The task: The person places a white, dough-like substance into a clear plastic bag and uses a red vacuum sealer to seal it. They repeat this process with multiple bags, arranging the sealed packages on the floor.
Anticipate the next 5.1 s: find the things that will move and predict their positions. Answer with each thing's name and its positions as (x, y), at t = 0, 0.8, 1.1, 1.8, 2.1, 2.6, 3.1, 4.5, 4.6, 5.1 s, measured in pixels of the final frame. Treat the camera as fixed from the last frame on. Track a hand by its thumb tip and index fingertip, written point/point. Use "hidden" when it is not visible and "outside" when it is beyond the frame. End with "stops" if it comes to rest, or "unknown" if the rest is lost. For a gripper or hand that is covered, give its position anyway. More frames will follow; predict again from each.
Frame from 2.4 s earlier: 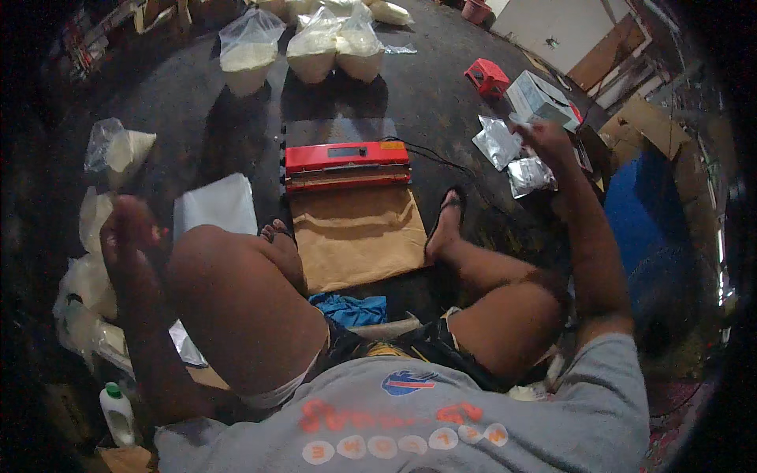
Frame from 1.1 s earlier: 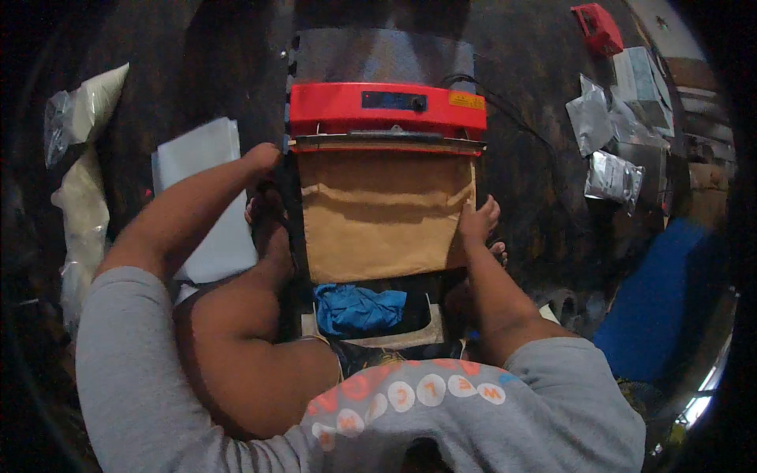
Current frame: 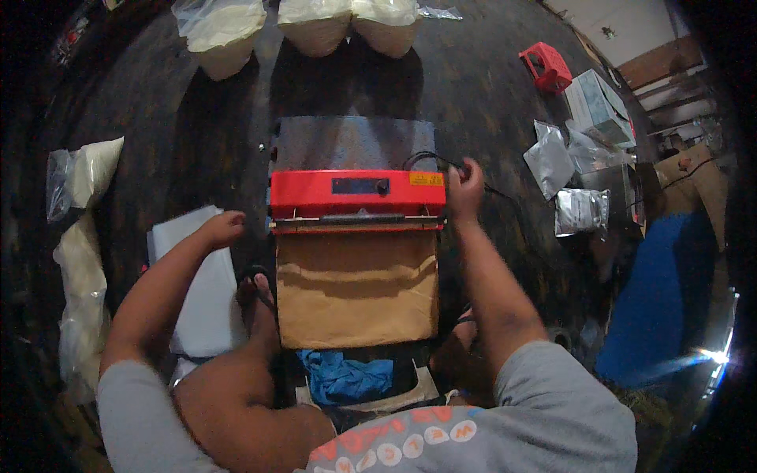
clear plastic bag of white dough-like substance: (386, 24) (384, 11) (449, 56) (349, 416) (361, 405) (360, 373) (356, 372) (406, 331) (409, 326) (391, 345)
strip of clear plastic: (440, 13) hidden hidden hidden hidden hidden hidden (353, 351) (358, 359) (382, 465)
left hand: (241, 231)/(243, 218) (199, 324)/(199, 318) (189, 330)/(188, 324) outside/(169, 444) (169, 472)/(154, 435) (272, 411)/(247, 386) (335, 306)/(326, 294) (353, 364)/(342, 360) (347, 375)/(336, 371) (353, 466)/(356, 461)
right hand: (451, 169)/(463, 162) outside outside (505, 303)/(497, 301) (500, 297)/(494, 291) (501, 254)/(501, 251) (514, 245)/(514, 247) (432, 259)/(427, 261) (453, 244)/(444, 245) (443, 347)/(445, 298)

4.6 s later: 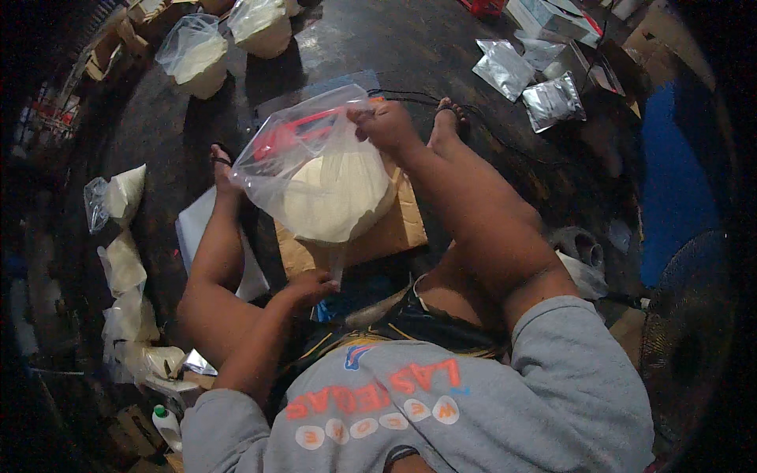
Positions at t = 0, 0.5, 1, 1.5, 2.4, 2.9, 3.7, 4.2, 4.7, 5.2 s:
clear plastic bag of white dough-like substance: (329, 183) (311, 196) (311, 196) (311, 196) (311, 196) (307, 214) (296, 216) (325, 196) (319, 197) (329, 212)
strip of clear plastic: (336, 263) (304, 288) (273, 301) (434, 109) (423, 41) stops
left hand: (336, 288)/(330, 290) (287, 320)/(300, 325) (243, 311)/(266, 305) (346, 324)/(346, 309) (306, 244)/(301, 258) (245, 207)/(253, 212) (241, 196)/(235, 207) (286, 224)/(286, 209) (277, 218)/(276, 207) (260, 229)/(263, 224)
right hand: (346, 114)/(350, 123) (368, 199)/(370, 166) (334, 293)/(296, 241) (459, 86)/(485, 58) (393, 236)/(413, 240) (394, 146)/(409, 157) (368, 159)/(379, 151) (378, 175)/(374, 167) (363, 179)/(355, 155) (409, 165)/(401, 174)

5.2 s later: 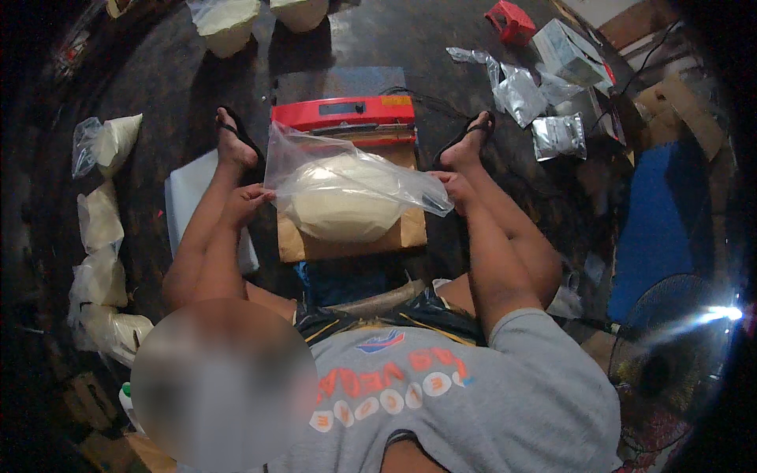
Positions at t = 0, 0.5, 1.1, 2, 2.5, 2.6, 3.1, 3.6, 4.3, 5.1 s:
left hand: (272, 196)/(274, 191) (291, 199)/(291, 194) (275, 165)/(270, 151) (269, 147)/(270, 137) (252, 174)/(273, 159) (261, 176)/(278, 166) (244, 157)/(271, 151) (259, 165)/(272, 163) (284, 196)/(284, 184) (287, 200)/(286, 195)
right hand: (434, 165)/(420, 172) (425, 159)/(430, 146) (431, 154)/(430, 140) (461, 155)/(459, 149) (463, 155)/(459, 149) (461, 153)/(456, 149) (458, 152)/(455, 147) (458, 151)/(455, 144) (441, 168)/(435, 161) (411, 193)/(409, 190)

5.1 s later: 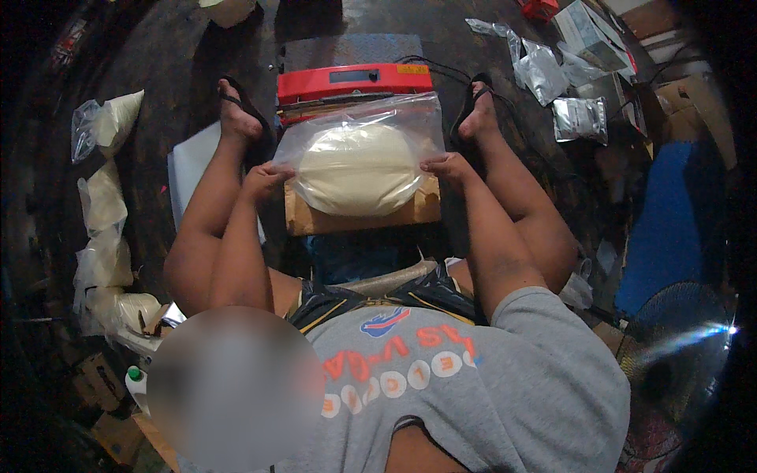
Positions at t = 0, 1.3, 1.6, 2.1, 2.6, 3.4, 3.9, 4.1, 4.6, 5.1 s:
clear plastic bag of white dough-like substance: (358, 163) (358, 181) (360, 180) (360, 171) (362, 170) (358, 154) (355, 156) (357, 156) (357, 158) (358, 166)
right hand: (423, 167)/(421, 164) (362, 179)/(367, 146) (387, 168)/(412, 136) (450, 152)/(439, 149) (439, 154)/(437, 150) (404, 165)/(408, 162) (435, 103)/(424, 124) (423, 99)/(419, 120) (440, 111)/(428, 122) (428, 120)/(438, 133)

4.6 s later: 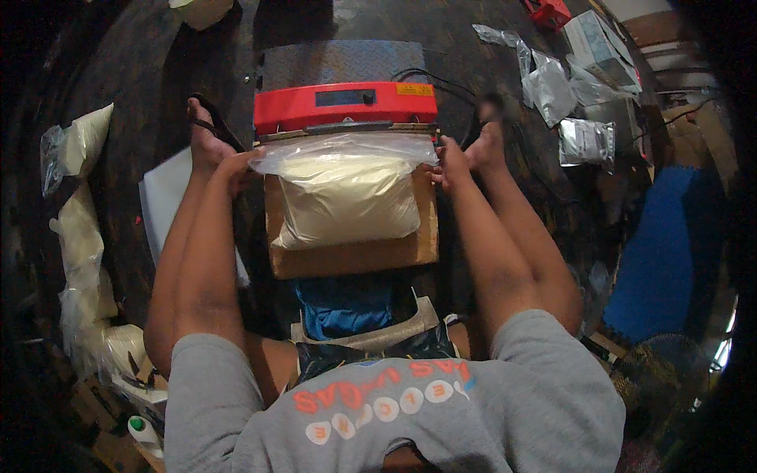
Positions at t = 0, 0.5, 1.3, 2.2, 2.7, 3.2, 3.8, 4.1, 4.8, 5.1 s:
clear plastic bag of white dough-like substance: (348, 195) (347, 198) (342, 191) (351, 199) (349, 198) (336, 193) (340, 194) (340, 193) (346, 199) (353, 236)
left hand: (264, 126)/(233, 128) (254, 145)/(258, 158) (359, 188)/(350, 166) (355, 186)/(346, 167) (357, 186)/(348, 166) (363, 185)/(353, 165) (364, 184)/(353, 163) (364, 184)/(353, 164) (365, 202)/(352, 176) (338, 254)/(330, 230)
right hand: (442, 135)/(427, 146) (427, 143)/(437, 158) (368, 143)/(374, 137) (365, 142)/(369, 137) (366, 143)/(372, 139) (370, 140)/(378, 136) (371, 138)/(379, 134) (371, 136)/(377, 132) (373, 178)/(380, 178) (394, 237)/(392, 220)

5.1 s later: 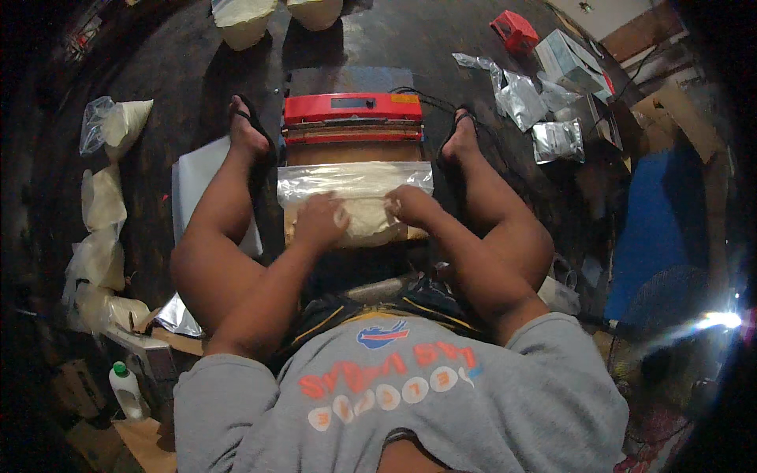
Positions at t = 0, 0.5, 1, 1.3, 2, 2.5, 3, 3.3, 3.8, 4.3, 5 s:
clear plastic bag of white dough-like substance: (357, 206) (360, 202) (358, 209) (356, 209) (357, 215) (355, 212) (357, 212) (359, 209) (380, 188) (382, 192) (387, 194)
left hand: (344, 218)/(339, 200) (284, 174)/(282, 172) (320, 203)/(322, 179) (309, 200)/(304, 186) (327, 210)/(316, 201) (314, 184)/(308, 202) (328, 210)/(306, 187) (345, 205)/(317, 188) (392, 221)/(386, 215) (227, 220)/(221, 214) (209, 219)/(204, 215)
right hand: (390, 206)/(389, 195) (434, 165)/(441, 161) (386, 224)/(384, 188) (388, 208)/(395, 183) (389, 215)/(391, 201) (392, 177)/(393, 193) (372, 209)/(399, 190) (376, 202)/(392, 187) (379, 211)/(385, 162) (381, 212)/(393, 160) (385, 208)/(394, 157)

